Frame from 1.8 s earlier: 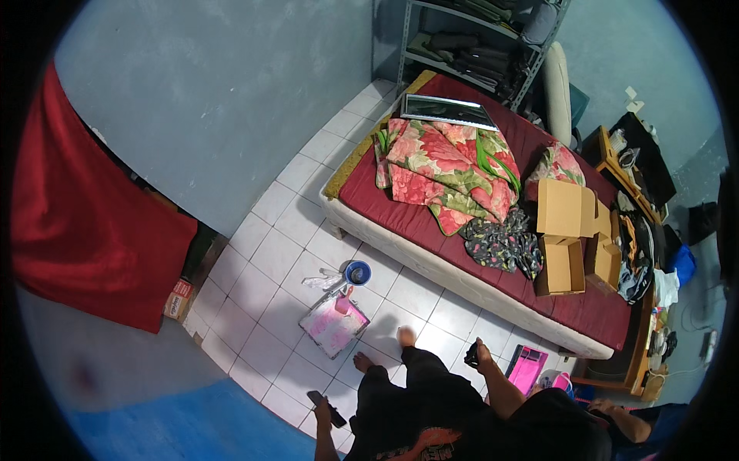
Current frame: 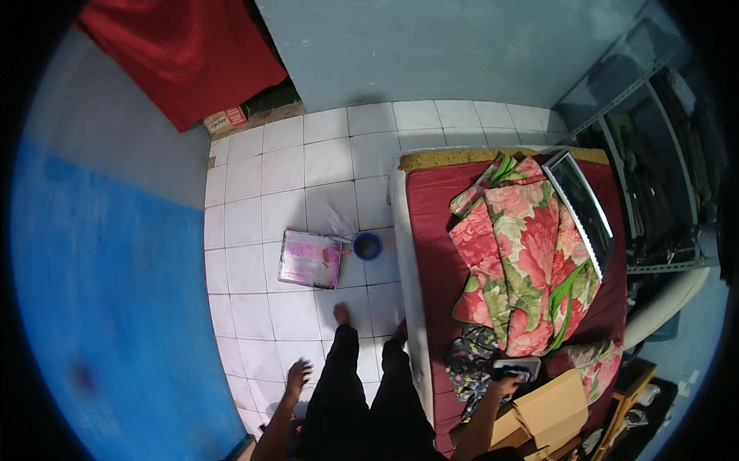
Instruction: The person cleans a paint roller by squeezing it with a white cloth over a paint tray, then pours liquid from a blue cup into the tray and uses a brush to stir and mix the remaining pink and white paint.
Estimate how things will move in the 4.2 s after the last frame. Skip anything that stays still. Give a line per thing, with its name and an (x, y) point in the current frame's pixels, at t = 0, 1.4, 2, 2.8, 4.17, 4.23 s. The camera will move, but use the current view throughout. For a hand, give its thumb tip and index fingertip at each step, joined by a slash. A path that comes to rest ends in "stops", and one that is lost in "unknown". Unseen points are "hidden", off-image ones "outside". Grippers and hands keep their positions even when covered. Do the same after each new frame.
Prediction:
left hand: (302, 362)/(308, 364) (298, 331)/(305, 337) (303, 365)/(305, 371) (301, 345)/(303, 340) (203, 337)/(205, 324) (203, 324)/(199, 312)
right hand: (520, 373)/(514, 376) (440, 384)/(454, 379) (449, 393)/(447, 392) (372, 383)/(370, 367) (251, 384)/(266, 392) (250, 380)/(263, 386)

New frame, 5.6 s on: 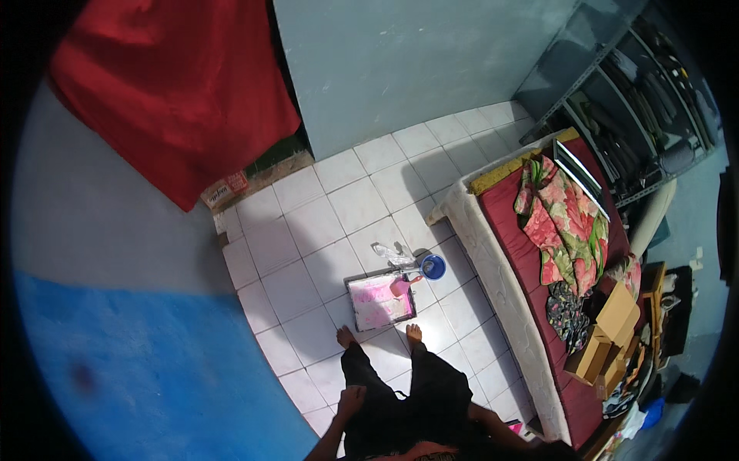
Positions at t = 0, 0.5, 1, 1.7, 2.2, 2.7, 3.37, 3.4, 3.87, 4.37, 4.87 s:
paint tray: (381, 300) (381, 300) (381, 300) (381, 300) (381, 300) (381, 300) (381, 302) (383, 301) (372, 299) (376, 298) (348, 303)
small black device: hidden hidden (514, 410) (588, 363) hidden hidden hidden hidden hidden hidden hidden
left hand: (365, 389)/(363, 388) (385, 375)/(381, 379) (387, 387)/(383, 388) (384, 401)/(383, 401) (404, 420)/(388, 419) (350, 308)/(343, 306) (360, 279)/(357, 278) (362, 278)/(359, 277) (347, 278)/(347, 276) (343, 282)/(342, 282) (315, 303)/(312, 303)
right hand: (448, 411)/(447, 406) (497, 401)/(493, 394) (511, 418)/(512, 406) (585, 362)/(585, 365) (586, 336)/(590, 335) (408, 281)/(404, 275) (409, 272)/(410, 266) (412, 272)/(413, 266) (548, 299)/(553, 295) (495, 287)/(502, 278) (382, 261)/(379, 254)

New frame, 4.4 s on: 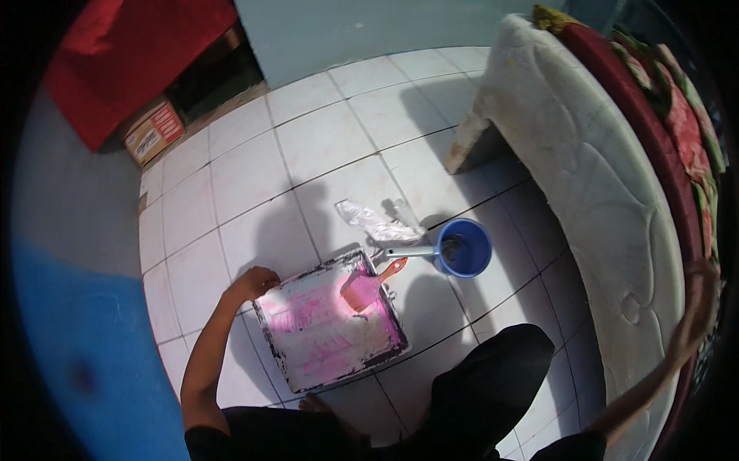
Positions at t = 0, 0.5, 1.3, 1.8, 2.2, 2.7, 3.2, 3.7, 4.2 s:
paint tray: (330, 323) (285, 329) (341, 336) stops
paintbrush with orange handle: (368, 286) (368, 286) (319, 298) (339, 335) (323, 347) (346, 335) (350, 332) (284, 329) (273, 314)
blue cup with handle: (463, 248) (463, 248) (463, 248) (463, 248) (444, 258) (458, 269) (459, 270) (415, 260) (356, 256)
left hand: (265, 289)/(265, 287) (223, 323)/(221, 321) (298, 386)/(287, 383) (304, 398)/(284, 372) (300, 405)/(282, 371) (366, 374)/(372, 355) (365, 353)/(368, 349) (295, 343)/(290, 327) (278, 320)/(272, 313)
right hand: (632, 282)/(642, 253) (333, 245)/(329, 232) (342, 297)/(346, 293) (369, 356)/(373, 336) (386, 260)/(403, 256) (446, 318)/(447, 307) (466, 289)/(458, 307) (431, 293)/(447, 295) (370, 292)/(395, 291)

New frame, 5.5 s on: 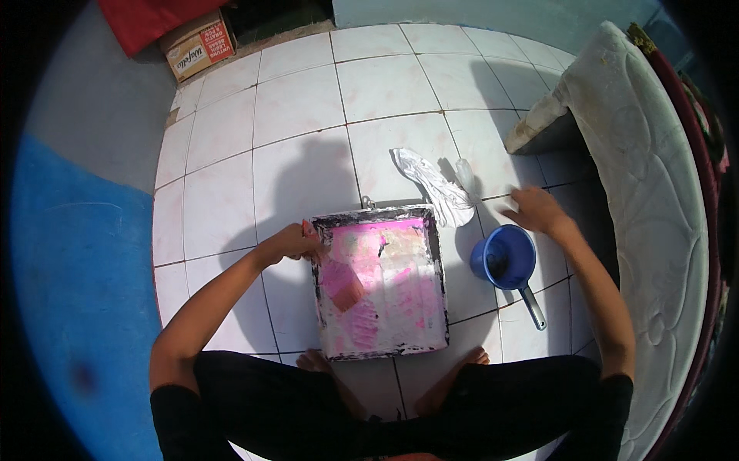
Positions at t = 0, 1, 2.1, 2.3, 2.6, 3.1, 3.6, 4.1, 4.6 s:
paintbrush with orange handle: (334, 274) (345, 293) stops
crumpled white cloth-like bag: (433, 187) (468, 140) (292, 286) (298, 284) (303, 286) (289, 282) (301, 280) (302, 288) (323, 283)
small clear plastic bag: (465, 176) hidden (302, 240) (309, 232) (316, 232) (310, 217) (321, 204) (314, 225) (303, 236)
left hand: (327, 252)/(316, 254) (324, 217)/(300, 192) (268, 263)/(273, 262) (268, 257)/(272, 262) (272, 259)/(273, 260) (257, 255)/(266, 257) (258, 255)/(258, 257) (287, 286)/(292, 253) (337, 331)/(321, 267)
right hand: (501, 216)/(515, 210) (492, 154)/(492, 145) (300, 286)/(310, 263) (319, 273)/(324, 257) (336, 269)/(327, 257) (339, 258)/(322, 243) (314, 296)/(331, 240) (305, 292)/(295, 274) (304, 301)/(292, 282)

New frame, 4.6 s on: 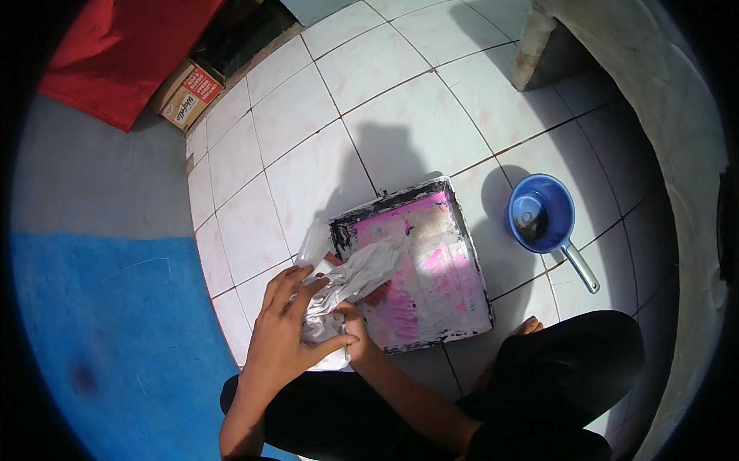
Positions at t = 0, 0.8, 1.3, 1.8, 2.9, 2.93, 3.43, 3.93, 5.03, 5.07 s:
crumpled white cloth-like bag: (346, 285) (346, 294) (342, 293) (351, 286) (358, 280) (356, 281) (366, 278) (349, 310) (348, 290) (348, 290)
small clear plastic bag: (313, 245) hidden hidden hidden (305, 269) (303, 270) (320, 268) hidden hidden hidden
left hand: (345, 337)/(316, 279) (343, 365)/(297, 279) (312, 341)/(307, 288) (324, 338)/(314, 286) (326, 340)/(325, 288) (324, 341)/(324, 288) (329, 342)/(336, 298) (361, 350)/(315, 285) (313, 327)/(312, 311) (313, 328)/(313, 310)
right hand: (326, 308)/(313, 292) (324, 316)/(313, 279) (316, 321)/(309, 284) (325, 304)/(315, 292) (335, 289)/(327, 272) (336, 287)/(327, 268) (349, 268)/(342, 273) (361, 261)/(347, 268) (328, 327)/(325, 265) (328, 325)/(326, 264)

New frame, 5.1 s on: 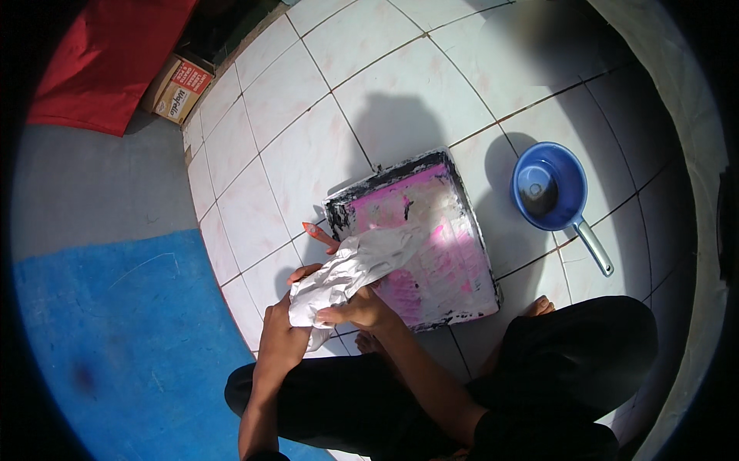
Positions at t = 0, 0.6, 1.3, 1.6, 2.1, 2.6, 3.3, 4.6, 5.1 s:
crumpled white cloth-like bag: (343, 275) (348, 265) (358, 269) (358, 266) (360, 262) (368, 277) (361, 276) (362, 281) (364, 285)
left hand: (309, 316)/(310, 297) (351, 341)/(316, 280) (368, 313)/(319, 253) (368, 310)/(321, 251) (352, 307)/(351, 292) (359, 310)/(353, 304) (351, 318)/(347, 305) (359, 325)/(342, 296) (355, 325)/(344, 297)
right hand: (321, 314)/(317, 250) (332, 301)/(323, 260) (338, 291)/(322, 252) (339, 281)/(325, 264) (334, 260)/(331, 250) (345, 243)/(345, 252) (358, 241)/(348, 240) (370, 234)/(360, 236) (374, 230)/(366, 243)

